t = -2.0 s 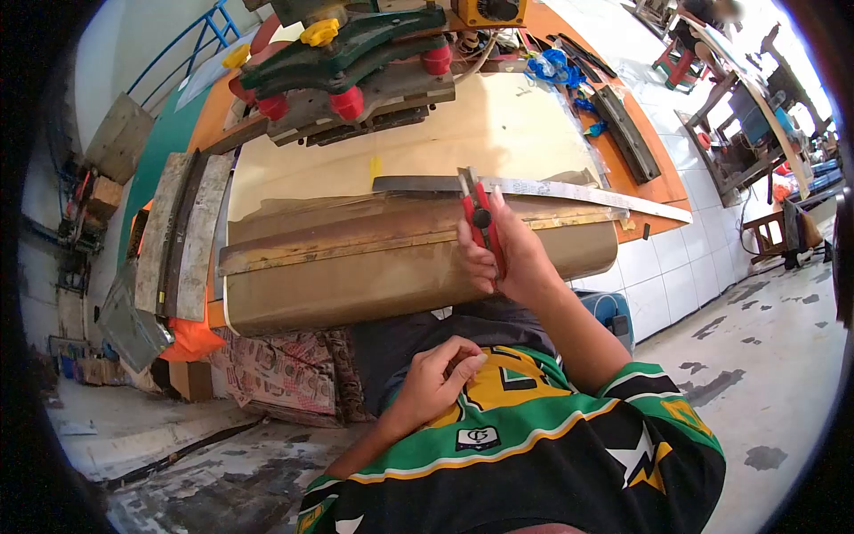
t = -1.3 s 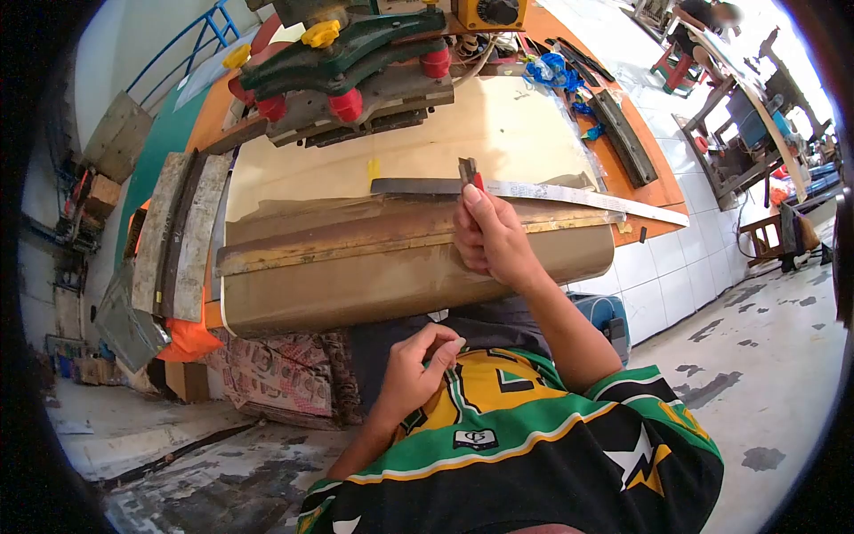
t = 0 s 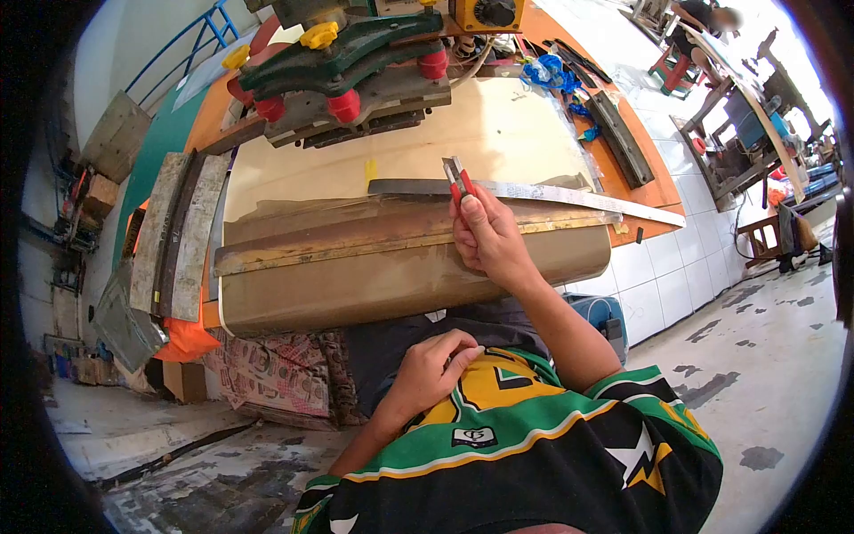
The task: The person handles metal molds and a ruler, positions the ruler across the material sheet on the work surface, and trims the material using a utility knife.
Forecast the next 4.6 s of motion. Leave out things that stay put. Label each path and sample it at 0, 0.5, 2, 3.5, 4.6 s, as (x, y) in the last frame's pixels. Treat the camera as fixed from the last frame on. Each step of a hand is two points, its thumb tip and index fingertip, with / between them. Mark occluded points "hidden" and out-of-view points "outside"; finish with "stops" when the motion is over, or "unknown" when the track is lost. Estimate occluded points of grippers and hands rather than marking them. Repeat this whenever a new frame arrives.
red utility knife: (463, 195) (464, 195) (455, 210) (417, 213) (422, 216)
left hand: (477, 351)/(470, 347) (474, 351)/(469, 348) (423, 220)/(421, 219) (392, 205)/(403, 207) (427, 222)/(427, 201)
right hand: (468, 195)/(454, 212) (469, 196)/(458, 214) (488, 195)/(439, 184) (435, 242)/(423, 197) (436, 240)/(429, 192)

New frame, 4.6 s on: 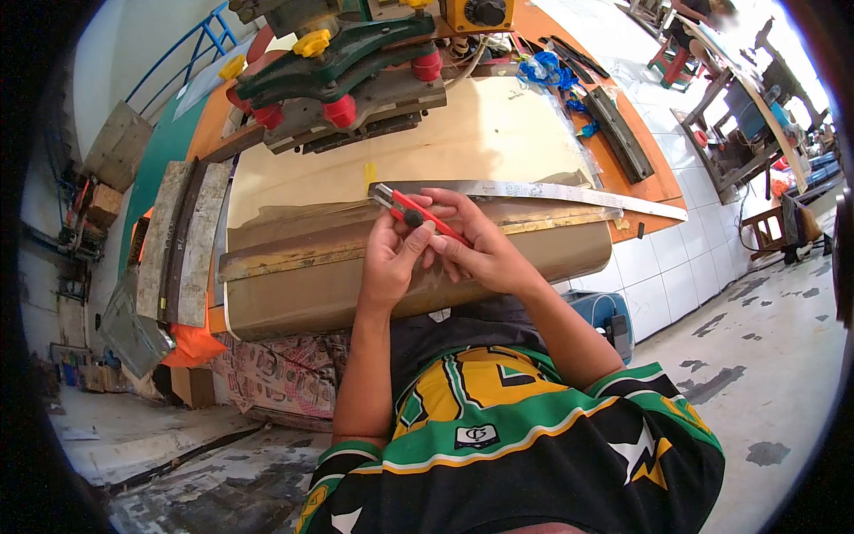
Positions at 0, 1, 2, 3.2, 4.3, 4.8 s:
red utility knife: (420, 218) (415, 209) (436, 209) stops
left hand: (425, 223)/(424, 202) (414, 217)/(421, 192) (465, 244)/(430, 177) (463, 260)/(429, 177) (483, 267)/(436, 181) (474, 263)/(433, 181)
right hand: (434, 241)/(426, 193) (441, 228)/(437, 224) (440, 204)/(449, 236) (439, 196)/(449, 238) (464, 223)/(462, 203) (440, 204)/(449, 243)

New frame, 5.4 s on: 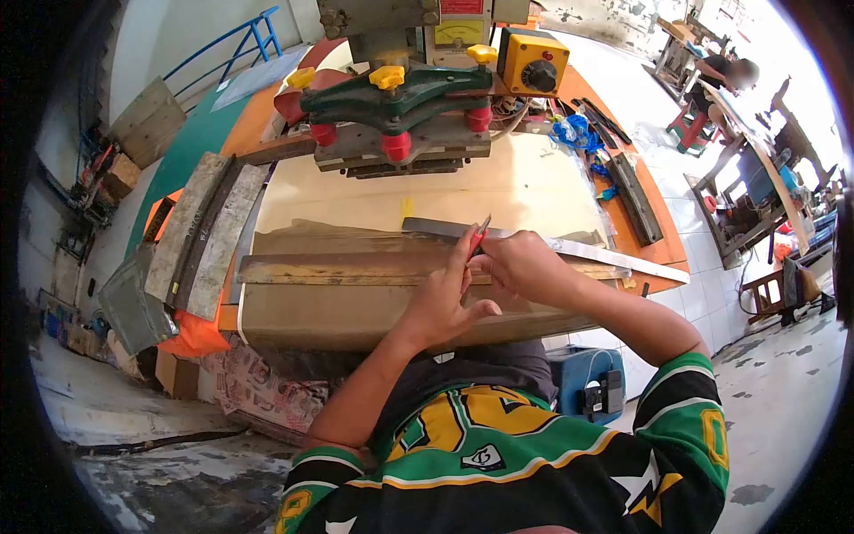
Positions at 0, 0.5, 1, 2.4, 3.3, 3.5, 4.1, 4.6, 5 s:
red utility knife: (472, 252) (469, 251) (475, 231) (455, 259) (453, 266) (433, 289) (431, 330) (424, 333) (422, 357)
left hand: (506, 309)/(467, 225) (495, 301)/(467, 227) (479, 284)/(465, 253) (460, 265)/(448, 256) (454, 274)/(448, 255) (427, 302)/(431, 275) (418, 322)/(417, 315) (410, 327)/(413, 336) (408, 345)/(429, 339)
right hand: (477, 263)/(489, 262) (474, 266)/(483, 254) (467, 231)/(463, 230) (454, 299)/(445, 235) (452, 324)/(442, 244) (442, 363)/(428, 254) (437, 357)/(410, 309) (417, 375)/(427, 286) (429, 376)/(412, 305)

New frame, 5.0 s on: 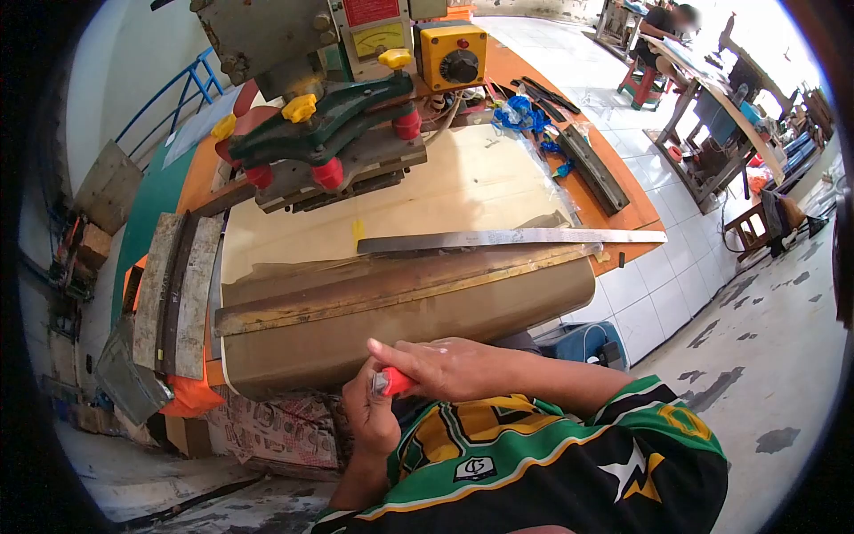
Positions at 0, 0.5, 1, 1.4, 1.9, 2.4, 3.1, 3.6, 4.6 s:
red utility knife: (395, 382) (385, 379) (383, 375) (386, 372) (402, 386) (420, 389) (442, 373) (433, 371) (396, 382)
left hand: (375, 375)/(398, 363) (358, 370)/(383, 381) (360, 361)/(386, 385) (355, 365)/(380, 387) (370, 378)/(396, 394) (395, 394)/(406, 397) (446, 406)/(430, 399) (425, 383)/(422, 379) (367, 371)/(387, 374)
right hand: (409, 397)/(372, 333) (409, 389)/(367, 333) (410, 377)/(411, 362) (410, 369)/(415, 360) (424, 341)/(423, 373) (420, 348)/(428, 361) (423, 341)/(423, 334) (424, 394)/(413, 360) (428, 424)/(401, 437)

